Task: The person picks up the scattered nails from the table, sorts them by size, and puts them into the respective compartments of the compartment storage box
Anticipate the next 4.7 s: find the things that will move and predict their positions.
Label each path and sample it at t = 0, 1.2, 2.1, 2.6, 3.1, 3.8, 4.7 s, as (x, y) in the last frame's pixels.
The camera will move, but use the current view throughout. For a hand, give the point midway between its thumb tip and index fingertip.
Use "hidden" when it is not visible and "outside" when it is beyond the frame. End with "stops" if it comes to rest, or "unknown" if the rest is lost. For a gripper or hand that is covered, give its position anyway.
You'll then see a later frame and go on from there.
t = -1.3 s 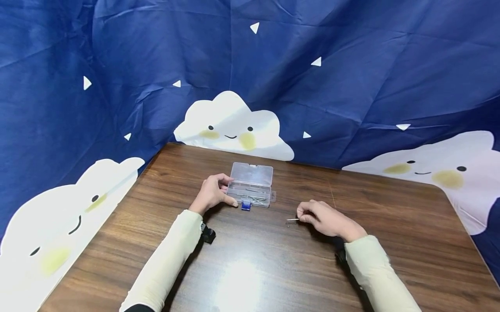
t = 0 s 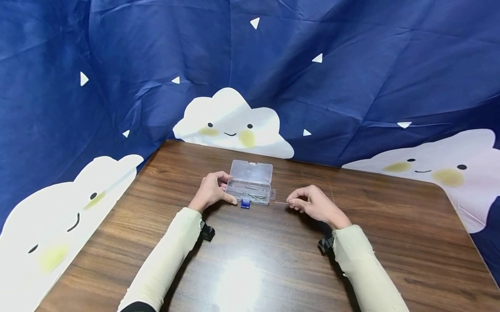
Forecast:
long metal nail: (283, 203) (261, 184) (253, 184) (252, 184) hidden hidden hidden
right hand: (295, 202) (273, 186) (266, 180) (266, 182) (270, 180) (279, 187) (292, 206)

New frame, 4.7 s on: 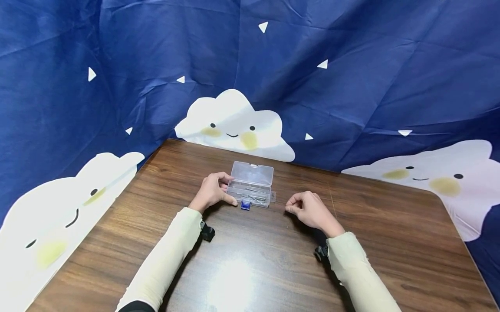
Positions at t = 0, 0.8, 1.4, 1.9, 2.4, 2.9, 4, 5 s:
tiny metal nail: (287, 227) (287, 227) (289, 222) (289, 206) (279, 199) (269, 194) (248, 189) (242, 191)
right hand: (293, 209) (293, 223) (298, 218) (297, 206) (287, 197) (276, 194) (255, 191) (249, 190)

